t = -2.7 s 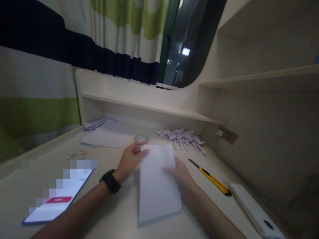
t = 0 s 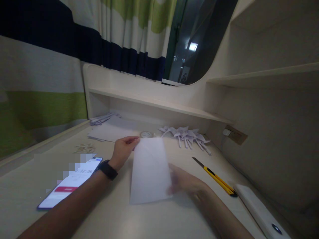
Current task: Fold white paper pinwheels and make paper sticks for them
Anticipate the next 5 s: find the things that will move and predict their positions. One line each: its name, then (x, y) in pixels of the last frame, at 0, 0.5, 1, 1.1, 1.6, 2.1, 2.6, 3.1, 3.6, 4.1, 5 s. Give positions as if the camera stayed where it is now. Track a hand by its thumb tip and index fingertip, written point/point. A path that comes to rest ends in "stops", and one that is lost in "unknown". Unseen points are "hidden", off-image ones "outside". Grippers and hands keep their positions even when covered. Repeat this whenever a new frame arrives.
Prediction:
folded white paper sheet: (151, 170) (164, 186) (163, 187) (164, 187) (164, 186) (163, 187) (163, 187) (163, 190) stops
left hand: (141, 140)/(140, 139) (153, 152)/(153, 146) (153, 151)/(152, 147) (153, 151)/(152, 147) (153, 151)/(152, 148) (151, 149)/(151, 147) (151, 149)/(152, 148) (152, 150)/(153, 149) (153, 150)/(153, 148) (151, 147)/(152, 146) (151, 148)/(152, 147)
right hand: (171, 194)/(160, 168) (170, 163)/(172, 154) (170, 164)/(172, 154) (170, 164)/(172, 153) (171, 164)/(173, 154) (170, 164)/(173, 154) (171, 162)/(173, 155) (178, 154)/(176, 159) (183, 153)/(179, 161) (180, 155)/(179, 165) (182, 154)/(179, 159)

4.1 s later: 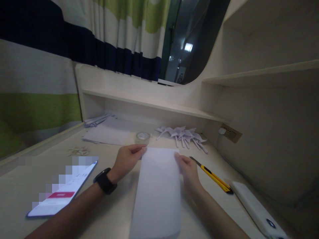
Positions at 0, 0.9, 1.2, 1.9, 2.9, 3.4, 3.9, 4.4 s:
folded white paper sheet: (158, 190) (158, 191) (159, 193) (152, 192) (150, 193) (150, 195) (160, 164) (166, 160)
left hand: (147, 148)/(148, 147) (147, 149)/(148, 147) (148, 151)/(148, 150) (143, 160)/(141, 164) (143, 166)/(140, 165) (139, 187)/(132, 192) (147, 161)/(144, 167) (150, 176)/(147, 178)
right hand: (176, 155)/(176, 165) (178, 154)/(175, 159) (178, 153)/(175, 159) (154, 179)/(157, 167) (146, 192)/(141, 179) (146, 195)/(141, 180) (164, 166)/(165, 154) (168, 164)/(171, 154)

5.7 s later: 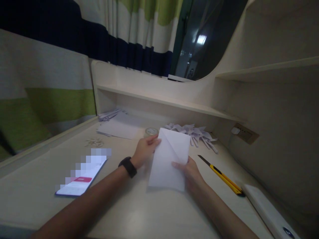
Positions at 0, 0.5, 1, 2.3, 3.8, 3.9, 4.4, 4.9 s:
folded white paper sheet: (169, 160) (167, 160) (164, 164) (159, 175) (155, 185) (155, 186) (154, 184) (152, 185)
left hand: (162, 140)/(162, 136) (160, 135)/(159, 126) (157, 132)/(158, 127) (152, 140)/(153, 138) (153, 154)/(153, 154) stops
right hand: (173, 164)/(175, 154) (170, 166)/(172, 155) (168, 169)/(170, 158) (176, 150)/(175, 151) (160, 175)/(166, 161) (162, 177)/(167, 162) (168, 179)/(165, 166) (174, 205)/(162, 189)

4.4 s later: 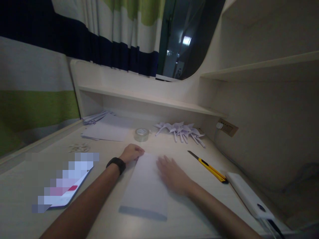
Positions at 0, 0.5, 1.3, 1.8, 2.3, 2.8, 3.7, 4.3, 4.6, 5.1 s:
left hand: (145, 153)/(144, 154) (146, 153)/(144, 155) (139, 201)/(147, 186) (133, 226)/(144, 199) (131, 225)/(143, 200) (128, 225)/(142, 202) (157, 196)/(169, 186) (157, 195)/(163, 176) (156, 196)/(159, 175) (155, 196)/(158, 175)
right hand: (160, 176)/(156, 164) (165, 200)/(154, 186) (170, 213)/(156, 197) (169, 214)/(156, 198) (168, 231)/(154, 208) (171, 238)/(158, 210) outside/(153, 235) (173, 184)/(167, 172) (172, 179)/(166, 168) (172, 169)/(167, 163)

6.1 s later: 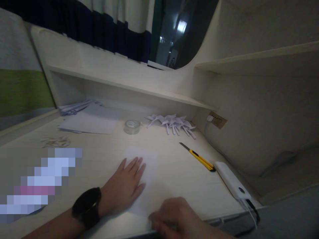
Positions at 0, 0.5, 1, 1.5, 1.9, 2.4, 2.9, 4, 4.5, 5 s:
folded white paper sheet: (140, 179) (138, 176) (137, 177) (136, 177) (137, 178) (136, 179) (137, 178) (134, 176) (137, 173) (139, 160)
left hand: (145, 184)/(147, 167) (144, 183)/(149, 169) (143, 183)/(149, 169) (143, 183)/(149, 169) (144, 184)/(149, 169) (143, 184)/(148, 169) (143, 184)/(146, 166) (145, 184)/(145, 165) (135, 136)/(132, 140) (125, 133)/(122, 137)
right hand: (156, 219)/(152, 229) (155, 169)/(155, 173) (156, 152)/(156, 153) (156, 163)/(156, 167) (154, 193)/(157, 202) (157, 224)/(153, 233) (153, 177)/(153, 180) (151, 150)/(152, 151) (154, 142)/(157, 141) (152, 145)/(154, 149)

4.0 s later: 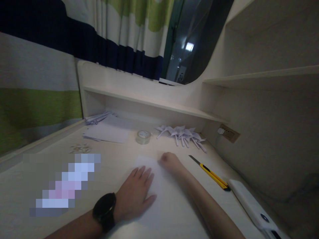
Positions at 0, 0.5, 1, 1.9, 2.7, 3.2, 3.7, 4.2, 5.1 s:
folded white paper sheet: (144, 187) (148, 184) (149, 171) (148, 180) (139, 176) (140, 174) (139, 175) (138, 171) (139, 169)
yellow utility knife: (212, 175) (212, 175) (212, 175) (213, 175) (206, 166) (193, 161) (177, 161) (176, 164) (191, 190)
left hand: (154, 197)/(155, 177) (147, 146)/(144, 150) (138, 143)/(135, 147) (155, 176)/(157, 165) (158, 179)/(161, 165) (164, 196)/(163, 174) (161, 188)/(161, 176) (155, 179)/(153, 186) (153, 177)/(154, 179)
right hand: (160, 161)/(161, 162) (164, 153)/(166, 152) (161, 156)/(163, 160) (199, 162)/(199, 160) (205, 168)/(205, 165) (194, 164)/(194, 160) (170, 162)/(171, 167) (166, 165)/(168, 168) (195, 199)/(188, 188)

